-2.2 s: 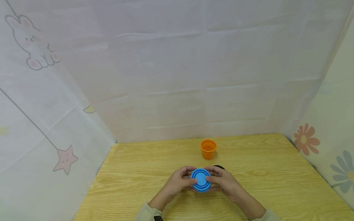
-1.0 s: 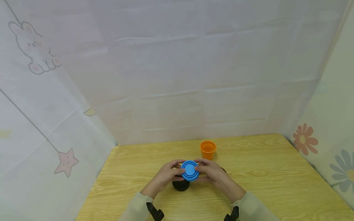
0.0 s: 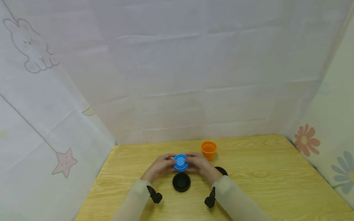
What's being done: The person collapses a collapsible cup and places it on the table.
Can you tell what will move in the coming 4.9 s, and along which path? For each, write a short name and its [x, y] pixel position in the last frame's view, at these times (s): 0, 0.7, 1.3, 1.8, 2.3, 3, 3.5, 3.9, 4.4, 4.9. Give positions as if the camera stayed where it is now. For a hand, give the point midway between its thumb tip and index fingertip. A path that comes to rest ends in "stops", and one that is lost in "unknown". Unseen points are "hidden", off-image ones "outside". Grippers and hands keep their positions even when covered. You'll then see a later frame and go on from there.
orange collapsible cup: [209, 150] [209, 150] [209, 150] [209, 150] [209, 150] [209, 150] [208, 151] [209, 150] [204, 149] [201, 157]
left hand: [172, 159] [170, 157] [167, 155] [166, 150] [176, 144] [196, 147] [202, 151] [202, 150] [197, 147] [193, 151]
right hand: [180, 158] [179, 155] [181, 154] [184, 149] [197, 142] [207, 146] [207, 151] [209, 149] [204, 146] [202, 150]

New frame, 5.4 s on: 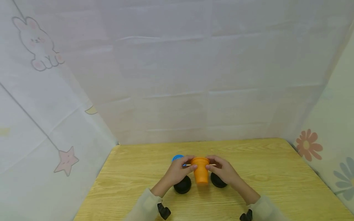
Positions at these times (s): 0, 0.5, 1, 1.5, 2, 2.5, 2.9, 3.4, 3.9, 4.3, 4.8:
orange collapsible cup: [201, 170] [202, 183] [202, 191] [202, 190] stops
left hand: [192, 162] [193, 173] [194, 181] stops
right hand: [201, 163] [200, 174] [200, 182] [199, 182] [199, 182] [200, 180] [202, 178] [202, 179] [202, 179] [201, 178] [200, 181]

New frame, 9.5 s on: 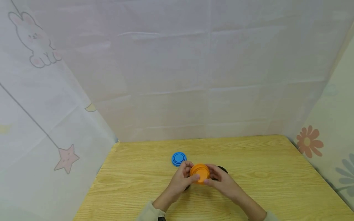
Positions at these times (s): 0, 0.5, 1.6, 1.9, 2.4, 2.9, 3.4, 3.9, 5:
orange collapsible cup: [200, 174] [200, 176] [201, 171] [202, 171] [201, 177] [202, 179] [203, 181] [203, 182] [205, 179]

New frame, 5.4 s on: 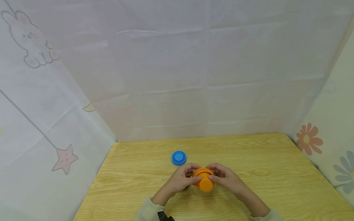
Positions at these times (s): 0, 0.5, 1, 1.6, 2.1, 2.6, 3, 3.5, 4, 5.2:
orange collapsible cup: [204, 179] [203, 181] [203, 179] [203, 176] [203, 176] [203, 177] [203, 176] stops

